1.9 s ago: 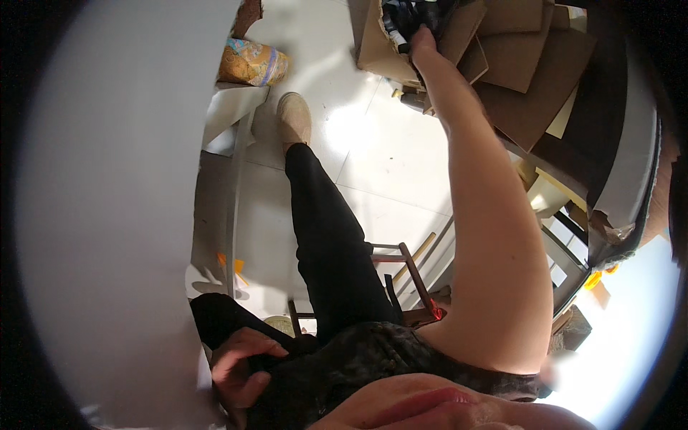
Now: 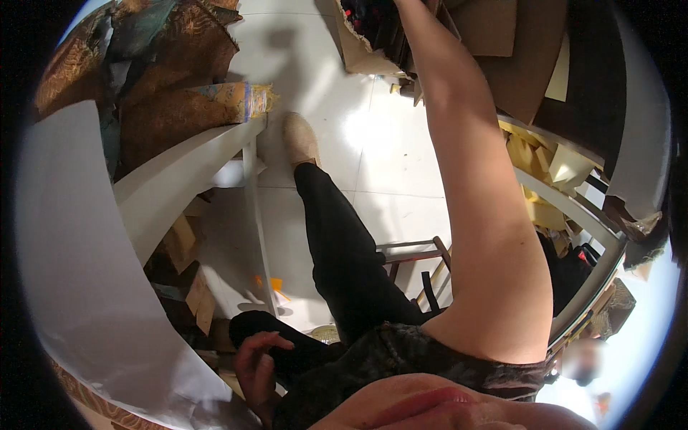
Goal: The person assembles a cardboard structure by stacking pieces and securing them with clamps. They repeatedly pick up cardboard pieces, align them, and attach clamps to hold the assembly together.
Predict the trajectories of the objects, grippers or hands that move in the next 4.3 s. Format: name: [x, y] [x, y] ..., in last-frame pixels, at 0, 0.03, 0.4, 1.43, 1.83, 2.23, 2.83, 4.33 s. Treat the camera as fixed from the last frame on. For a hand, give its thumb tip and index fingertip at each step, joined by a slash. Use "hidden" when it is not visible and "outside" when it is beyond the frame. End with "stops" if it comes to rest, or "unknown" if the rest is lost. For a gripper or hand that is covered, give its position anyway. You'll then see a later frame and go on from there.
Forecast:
small tan cardboard rectangle: hidden hidden hidden hidden hidden hidden [358, 9] [358, 238]
left hand: [271, 361]/[273, 337] [271, 359]/[273, 336] [266, 348]/[271, 327] [266, 335]/[272, 318] [260, 327]/[266, 312] [263, 321]/[269, 308] [285, 252]/[285, 232] [362, 224]/[370, 198]
right hand: outside outside [348, 33]/[357, 32] outside [346, 10]/[353, 10] [345, 5]/[346, 5] [370, 19]/[366, 21] [354, 10]/[358, 8]

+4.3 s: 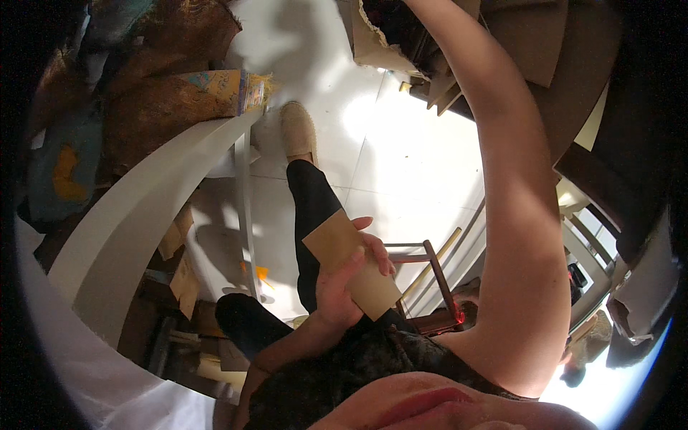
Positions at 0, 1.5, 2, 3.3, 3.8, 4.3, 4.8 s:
small tan cardboard rectangle: [351, 264] [357, 262] [355, 260] [366, 251] [366, 252] [366, 251] [356, 249]
left hand: [357, 251]/[370, 220] [366, 247]/[377, 218] [367, 249]/[380, 218] [380, 231]/[386, 212] [381, 234]/[388, 213] [382, 234]/[388, 214] [353, 222]/[367, 206]
right hand: outside [397, 9]/[395, 15] [402, 16]/[406, 20] [402, 35]/[403, 29] [405, 35]/[406, 30] [404, 33]/[404, 27] [383, 47]/[381, 38]

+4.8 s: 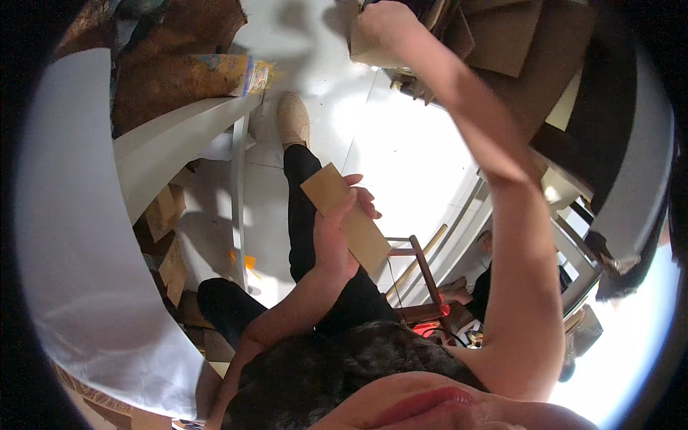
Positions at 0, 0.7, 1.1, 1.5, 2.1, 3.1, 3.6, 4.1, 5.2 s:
small tan cardboard rectangle: [346, 218] [359, 236] [365, 241] [367, 248] [358, 235] [289, 406] [301, 420] [241, 402] outside
yellow-edged cardboard strip: hidden [332, 197] [334, 196] [328, 199] [321, 211] outside outside [234, 419] outside
wide tan cardboard panel: hidden hidden hidden hidden [396, 42] outside outside outside outside
thin cardboard sliver: hidden hidden hidden hidden hidden [167, 410] [176, 420] stops
black spring clamp with white-wrapped handle: hidden hidden hidden hidden hidden [178, 413] [178, 413] [178, 413] [193, 425]
left hand: [343, 192]/[356, 180] [333, 191]/[342, 182] [343, 193]/[353, 184] [347, 197]/[357, 189] [342, 188]/[348, 182] [268, 425]/[269, 420] outside [227, 415]/[221, 410] [263, 421]/[253, 414]
right hand: [373, 43]/[371, 36] [365, 35]/[370, 28] [371, 15]/[376, 12] [388, 30]/[391, 26] [385, 23]/[386, 17] [183, 419]/[176, 404] outside [232, 428]/outside [208, 405]/[174, 407]

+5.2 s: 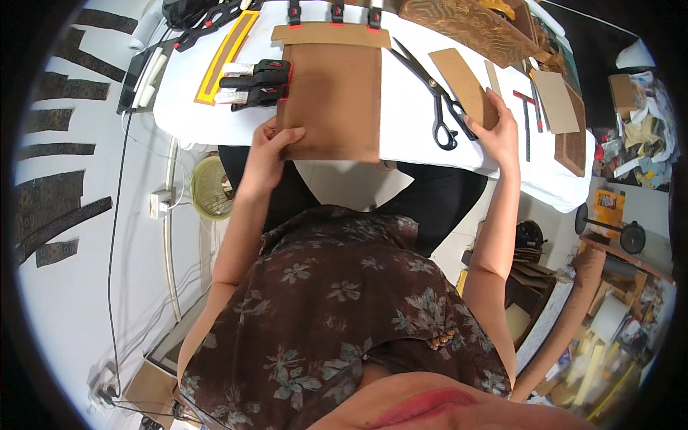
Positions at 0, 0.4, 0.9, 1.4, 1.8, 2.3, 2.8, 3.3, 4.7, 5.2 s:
wide tan cardboard panel: [464, 88] [463, 92] [459, 102] [459, 102] [459, 102] [459, 102] [459, 102] [459, 102] [286, 90] [281, 86]
brown folded workpiece with clamps: [332, 99] [275, 113] [268, 111] [239, 101] [237, 103] [239, 107] [238, 112] [252, 105] [255, 125] [237, 105]
narrow tan cardboard strip: [331, 35] [316, 55] [316, 55] [285, 45] [286, 52] [293, 59] [291, 63] [328, 28] [339, 41] [339, 41]
black spring clamp with white-wrapped handle: [375, 14] [373, 47] [376, 57] [363, 40] [370, 32] stops
black spring clamp with red tips: [338, 12] [344, 25] [349, 25] [316, 19] [323, 31] hidden hidden hidden hidden hidden
black spring clamp with red tips: [295, 12] [304, 14] [302, 8] [272, 6] [283, 2] [298, 12] [314, 6] hidden hidden hidden
left hand: [297, 132]/[303, 116] [216, 134]/[232, 122] [239, 145]/[240, 126] [215, 132]/[211, 116] [203, 139]/[200, 119] [210, 139]/[204, 120] [215, 137]/[210, 119] [208, 144]/[208, 127] [224, 140]/[227, 122] [158, 158]/[198, 106]
right hand: [468, 120]/[488, 91] [409, 60]/[406, 33] [387, 59]/[377, 51] [379, 40]/[378, 27] [330, 40]/[335, 29] [312, 13]/outside [314, 4]/outside [365, 30]/[375, 10] [312, 79]/[327, 68] [314, 68]/[327, 51]

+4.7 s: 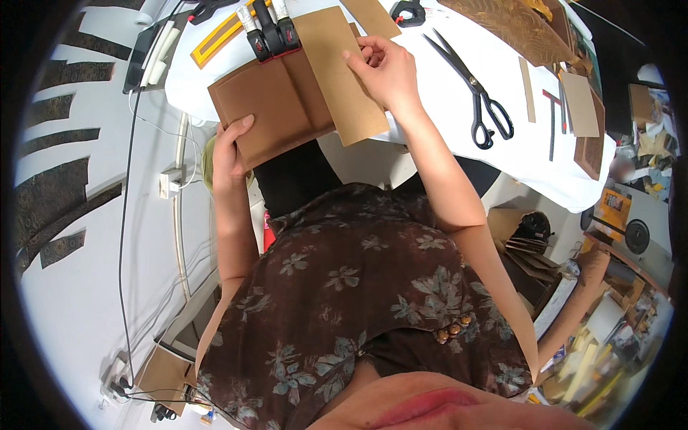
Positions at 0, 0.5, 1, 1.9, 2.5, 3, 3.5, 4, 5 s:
wide tan cardboard panel: [340, 75] [353, 76] [344, 96] [361, 103] [359, 102] [358, 100] [333, 95] [332, 89] [266, 79]
brown folded workpiece with clamps: [282, 103] [268, 83] [278, 93] [282, 97] [284, 98] [286, 95] [274, 95] [271, 91] [218, 95]
black spring clamp with white-wrapped handle: [409, 12] [409, 12] [409, 12] [409, 12] [409, 12] [409, 12] [408, 17] [389, 47] [322, 12]
left hand: [247, 119]/[249, 99] [177, 141]/[220, 83] [293, 106]/[309, 95] [317, 115]/[319, 105] [321, 112]/[321, 107] [328, 115]/[309, 98] [307, 111]/[299, 98] [298, 106]/[301, 97] [243, 114]/[247, 98]
right hand: [347, 59]/[362, 48] [355, 49]/[367, 32] [349, 65]/[371, 47] [340, 27]/[344, 28] [341, 29]/[345, 23] [351, 29]/[352, 22] [421, 11]/outside [405, 61]/[418, 58] outside

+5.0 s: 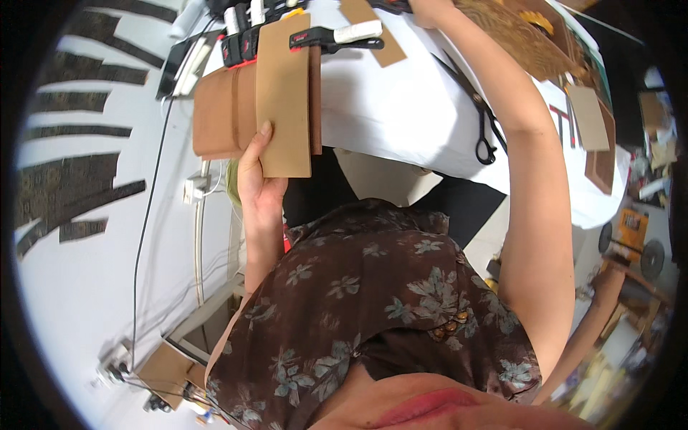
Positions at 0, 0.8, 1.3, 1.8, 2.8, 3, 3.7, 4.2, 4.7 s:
wide tan cardboard panel: [284, 97] [267, 83] [278, 85] [273, 84] [222, 87] [241, 85] [267, 87] [300, 134] [258, 118]
brown folded workpiece with clamps: [243, 110] [217, 102] [226, 102] [224, 104] [185, 108] [193, 104] [208, 107] [243, 97] [243, 63]
black spring clamp with white-wrapped handle: [335, 38] [308, 19] [321, 24] [315, 22] [267, 29] [292, 29] [308, 21] [367, 144] [319, 161]
black spring clamp with red tips: hidden hidden hidden hidden [409, 3] [358, 81] [332, 125] [298, 214] [220, 189]
black spring clamp with red tips: [391, 4] [327, 59] [319, 66] [321, 67] [279, 33] [296, 37] [326, 72] [333, 183] [270, 177]
left hand: [265, 127]/[269, 114] [251, 106]/[255, 92] [262, 111]/[259, 95] [258, 108]/[258, 96] [202, 111]/[209, 95] [218, 104]/[222, 87] [256, 121]/[237, 101] [245, 152]/[250, 125] [229, 186]/[242, 141]
right hand: [417, 1]/outside [357, 64]/[372, 61] [349, 71]/[353, 63] [345, 66]/[354, 59] outside [382, 53]/[391, 73] [379, 82]/[392, 94] [329, 95]/[325, 91] [319, 95]/[309, 94]

